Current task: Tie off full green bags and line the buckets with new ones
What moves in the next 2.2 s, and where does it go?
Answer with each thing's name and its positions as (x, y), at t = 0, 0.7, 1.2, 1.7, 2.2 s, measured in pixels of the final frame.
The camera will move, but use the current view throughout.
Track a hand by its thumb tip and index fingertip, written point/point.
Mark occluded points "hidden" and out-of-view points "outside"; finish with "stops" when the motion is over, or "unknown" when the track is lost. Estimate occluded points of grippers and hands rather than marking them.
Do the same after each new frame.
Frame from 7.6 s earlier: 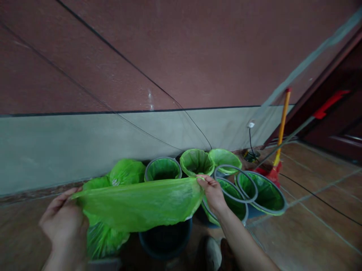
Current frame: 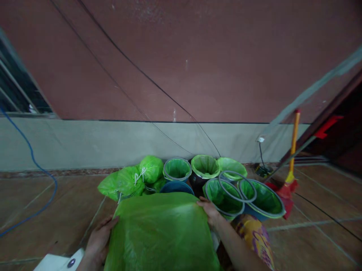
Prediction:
green plastic bin liner: (160, 232) (164, 205) (165, 191) (163, 210) (172, 199)
left hand: (121, 218)/(118, 214) (126, 195)/(126, 183) (115, 185)/(110, 183) (121, 187)/(119, 192) (131, 216)/(129, 210)
right hand: (195, 202)/(196, 200) (217, 190)/(208, 178) (229, 178)/(226, 178) (213, 181)/(211, 189) (193, 220)/(189, 208)

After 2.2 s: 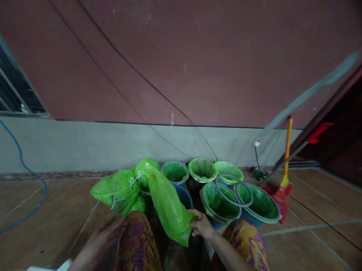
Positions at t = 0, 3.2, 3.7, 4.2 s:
green plastic bin liner: (168, 205) (171, 203) (175, 202) (175, 206)
left hand: (125, 224)/(123, 216) (180, 209)/(178, 213) unknown
right hand: (190, 227)/(186, 214) (179, 202)/(179, 207) (196, 199)/(195, 201) (187, 199)/(190, 189)

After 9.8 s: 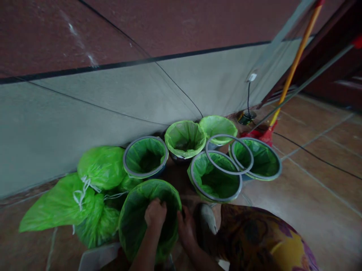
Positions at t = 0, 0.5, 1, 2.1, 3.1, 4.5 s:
green plastic bin liner: (148, 222) (148, 220) (149, 220) (157, 221) (160, 222) (155, 221)
left hand: (153, 201)/(153, 206) (165, 199)/(160, 194) (161, 192)/(160, 194) (135, 195)/(134, 182) (139, 205)/(141, 207) (132, 195)/(136, 195)
right hand: (179, 210)/(178, 207) (179, 210)/(176, 207) (183, 199)/(180, 196) (184, 202)/(188, 194) (165, 184)/(162, 182) (167, 182)/(164, 181)

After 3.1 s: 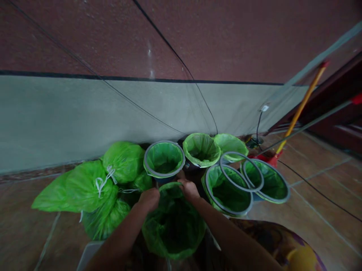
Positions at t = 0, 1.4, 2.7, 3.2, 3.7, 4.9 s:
left hand: (156, 201)/(157, 204) (151, 191)/(153, 192) (155, 195)/(153, 188) (156, 190)/(156, 185) (151, 195)/(153, 195) (152, 195)/(147, 184)
right hand: (179, 187)/(176, 185) (182, 185)/(179, 183) (180, 189)/(180, 188) (188, 188)/(190, 183) (181, 187)/(179, 185) unknown

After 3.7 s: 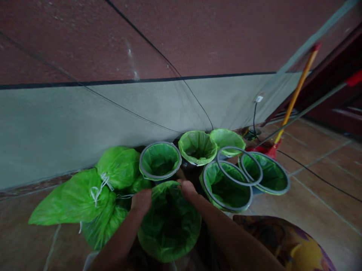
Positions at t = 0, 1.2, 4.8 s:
gray plastic bucket rim ring: (240, 166) (240, 166) (172, 215)
left hand: (148, 200)/(150, 199) (150, 200)/(144, 188) (146, 204)/(148, 210)

